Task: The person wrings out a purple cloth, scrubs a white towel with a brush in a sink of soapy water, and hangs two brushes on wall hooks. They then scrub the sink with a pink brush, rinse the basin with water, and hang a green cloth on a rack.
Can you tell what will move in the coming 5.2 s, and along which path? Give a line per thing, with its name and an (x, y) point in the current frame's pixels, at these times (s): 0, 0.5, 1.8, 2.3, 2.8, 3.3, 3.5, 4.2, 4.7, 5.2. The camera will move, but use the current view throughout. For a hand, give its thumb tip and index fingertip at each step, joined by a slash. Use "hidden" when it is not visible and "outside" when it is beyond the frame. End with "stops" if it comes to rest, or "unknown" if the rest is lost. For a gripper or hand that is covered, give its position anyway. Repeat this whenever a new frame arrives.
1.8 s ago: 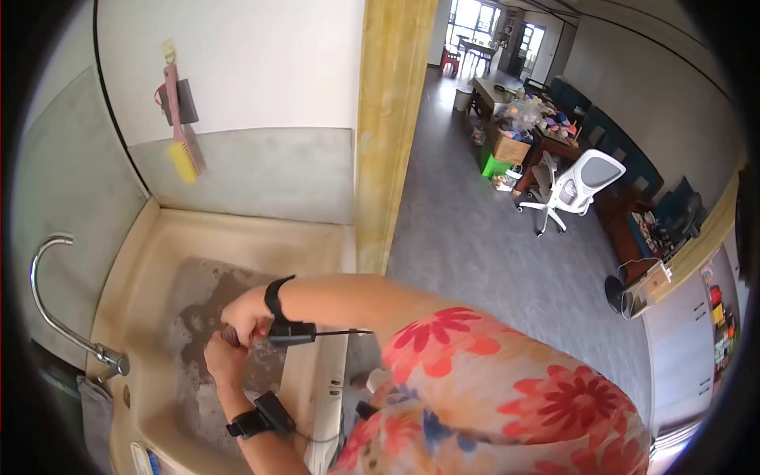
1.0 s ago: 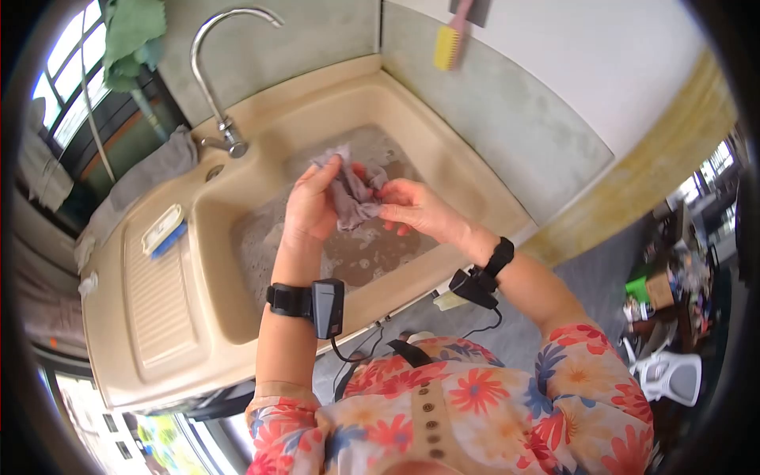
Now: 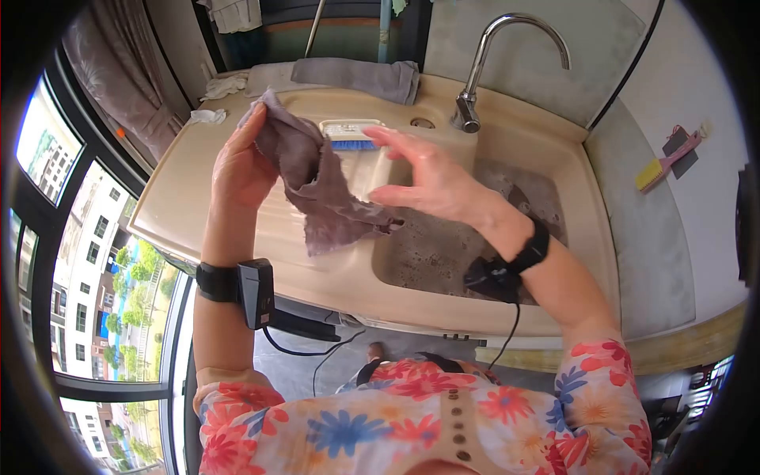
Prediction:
purple cloth: (315, 178) (281, 129) (290, 211) (360, 163) (469, 97) (457, 171) (462, 174) (540, 72) (534, 56) hidden
left hand: (252, 111)/(269, 100) (174, 109)/(188, 106) (223, 232)/(210, 235) (271, 205)/(278, 198) (386, 96)/(394, 94) (391, 155)/(384, 128) (401, 153)/(404, 135) (502, 75)/(500, 75) (490, 99)/(475, 96) (452, 187)/(446, 184)
right hand: (376, 178)/(370, 136) (366, 48)/(368, 54) (360, 215)/(347, 201) (417, 137)/(416, 142) (547, 78)/(540, 85) (519, 168)/(504, 142) (520, 166)/(506, 157) (589, 47)/(584, 42) (582, 39)/(588, 35) (450, 241)/(445, 232)

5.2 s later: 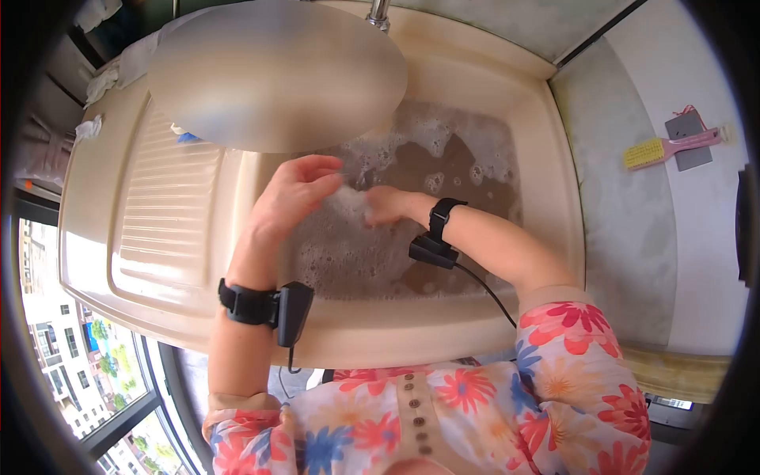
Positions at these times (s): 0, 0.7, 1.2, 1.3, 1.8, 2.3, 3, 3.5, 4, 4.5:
white towel with pink patch: hidden (427, 194) (418, 216) (420, 215) (425, 211) (396, 199) (410, 189) (390, 198) (390, 183) (404, 198)
white scrub brush with blue bristles: (186, 134) (186, 134) (186, 134) (186, 134) (186, 134) (186, 134) (186, 134) (186, 134) (232, 112) (415, 173)
left hand: (341, 178)/(339, 166) (397, 219)/(393, 197) (334, 194)/(327, 186) (332, 199)/(326, 187) (369, 174)/(356, 166) (326, 134)/(330, 130) (256, 180)/(263, 176) (218, 156)/(223, 130) (199, 139)/(212, 96) (364, 190)/(378, 157)
right hand: (366, 223)/(360, 208) (449, 180)/(442, 173) (471, 190)/(471, 188) (491, 191)/(492, 187) (514, 156)/(511, 160) (464, 198)/(467, 193) (547, 117)/(537, 110) (450, 207)/(437, 185) (460, 154)/(453, 134) (431, 196)/(421, 168)

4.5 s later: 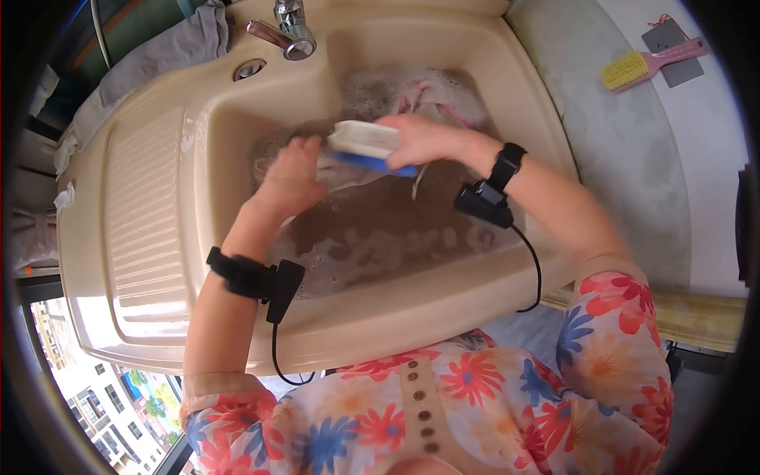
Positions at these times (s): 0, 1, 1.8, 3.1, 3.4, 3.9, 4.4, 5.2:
white towel with pink patch: (362, 176) (364, 164) (360, 183) (365, 196) (351, 219) (374, 203) (373, 196) (353, 222)
white scrub brush with blue bristles: (370, 146) (464, 140) (440, 142) (362, 141) (364, 167) (352, 133) (363, 121) (351, 172)
left hand: (318, 179)/(324, 140) (313, 147)/(311, 149) (326, 189)/(312, 177) (346, 146)/(365, 144) (337, 144)/(359, 140) (351, 155)/(371, 151) (362, 151)/(382, 153) (334, 157)/(349, 153)
right hand: (392, 166)/(376, 138) (469, 152)/(473, 139) (442, 149)/(436, 122) (356, 138)/(354, 125) (363, 166)/(362, 146) (347, 135)/(355, 114) (368, 127)/(380, 102) (349, 171)/(351, 149)

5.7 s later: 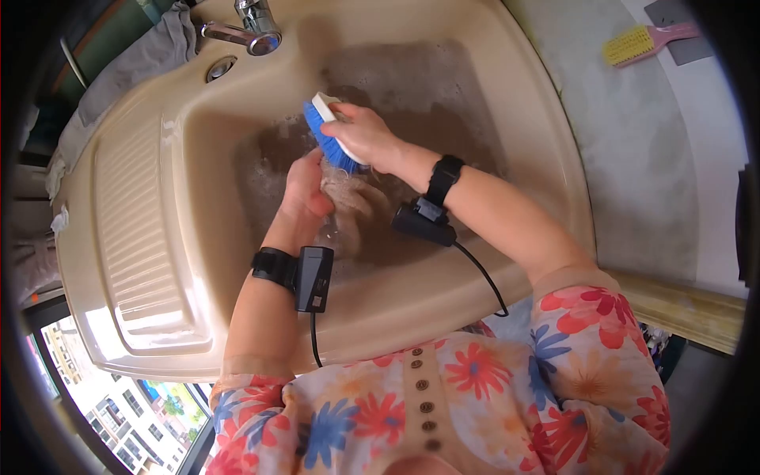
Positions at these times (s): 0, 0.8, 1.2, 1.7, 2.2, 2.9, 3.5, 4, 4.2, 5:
white towel with pink patch: (350, 199) (376, 174) (353, 192) (380, 131) (380, 135) (349, 127) (345, 136) (362, 124) (343, 159) (367, 132)
white scrub brush with blue bristles: (334, 133) (420, 102) (371, 171) (341, 155) (342, 161) (323, 150) (340, 155) (326, 167) (369, 144) (348, 178)
left hand: (324, 149)/(346, 142) (345, 197)/(337, 187) (334, 159)/(339, 153) (329, 174)/(326, 169) (322, 169)/(317, 154) (310, 185)/(312, 168) (305, 167)/(313, 169) (309, 158)/(321, 159) (315, 146)/(333, 149) (319, 152)/(336, 155)
right hand: (323, 132)/(330, 107) (414, 91)/(405, 91) (383, 186)/(370, 159) (358, 169)/(348, 141) (362, 175)/(348, 145) (337, 174)/(320, 150) (354, 171)/(345, 147) (327, 173)/(325, 147) (364, 140)/(359, 122) (340, 168)/(337, 150)

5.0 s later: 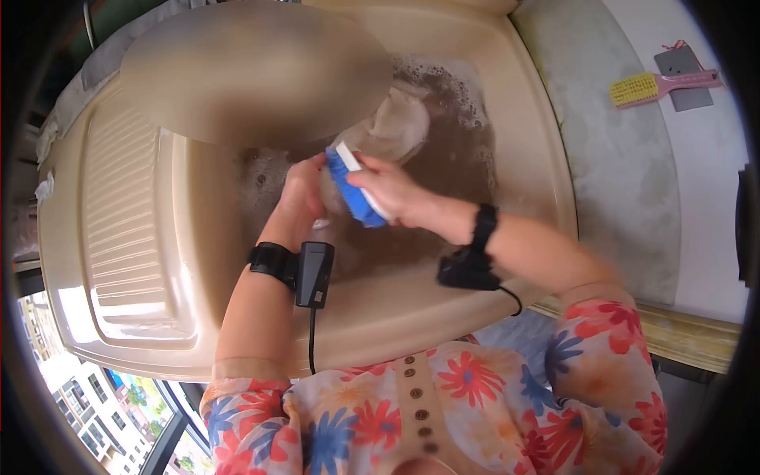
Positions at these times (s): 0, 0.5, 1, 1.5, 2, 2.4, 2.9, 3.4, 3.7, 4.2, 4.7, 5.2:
white towel with pink patch: (374, 140) (343, 185) (341, 163) (326, 155) (339, 136) (364, 121) (394, 111) (344, 157) (334, 160) (353, 163) (358, 165) (358, 159)
white scrub brush with blue bristles: (354, 183) (342, 147) (396, 114) (353, 143) (405, 122) (452, 63) (536, 38) (410, 50) (362, 116) (419, 117) (428, 113) (410, 135)
left hand: (325, 153)/(340, 158) (327, 148)/(342, 151) (317, 198)/(294, 177) (292, 176)/(295, 152) (308, 181)/(307, 171) (292, 119)/(295, 118) (282, 109)/(293, 105) (276, 141)/(274, 137) (310, 184)/(285, 171) (311, 161)/(312, 160) (294, 156)/(302, 161) (296, 152)/(305, 156)
right hand: (349, 172)/(345, 154) (338, 139)/(335, 130) (388, 114)/(401, 94) (367, 160)/(360, 132) (404, 131)/(408, 111) (449, 71)/(448, 59) (543, 23)/outside (404, 55)/(408, 43) (361, 132)/(376, 90) (410, 114)/(405, 94) (431, 124)/(426, 111) (416, 142)/(407, 124)

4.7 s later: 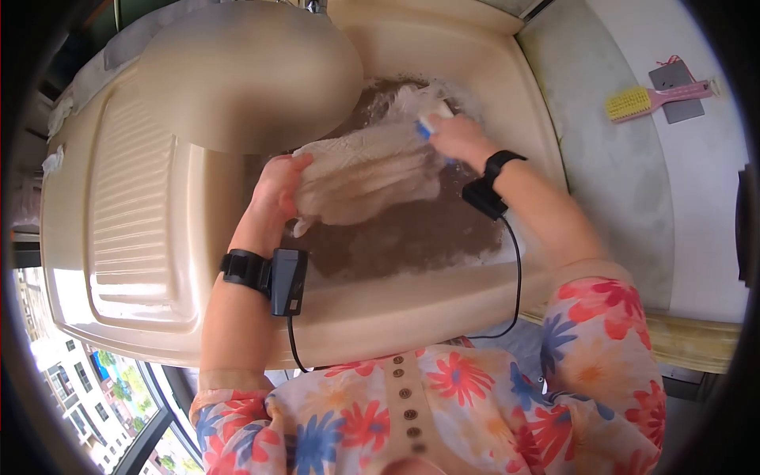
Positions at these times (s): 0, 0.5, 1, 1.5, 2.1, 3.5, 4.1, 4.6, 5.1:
white towel with pink patch: (368, 166) (369, 161) (361, 173) (358, 157) (364, 139) (372, 126) (365, 157) (359, 180) (344, 178)
white scrub brush with blue bristles: (435, 125) (417, 144) (391, 159) (362, 181) (368, 155) (448, 113) (470, 72) (394, 144) (422, 129)
left hand: (309, 153)/(315, 159) (310, 149)/(318, 154) (311, 148)/(319, 152) (306, 151)/(314, 155) (329, 191)/(302, 158) (319, 183)/(324, 150) (295, 165)/(289, 172) (317, 170)/(317, 170) (266, 149)/(279, 137)
right hand: (438, 135)/(433, 123) (422, 151)/(415, 134) (398, 168)/(388, 144) (377, 193)/(367, 168) (363, 156)/(357, 133) (449, 103)/(444, 111) (470, 61)/(462, 69) (405, 161)/(412, 136) (418, 131)/(416, 117)

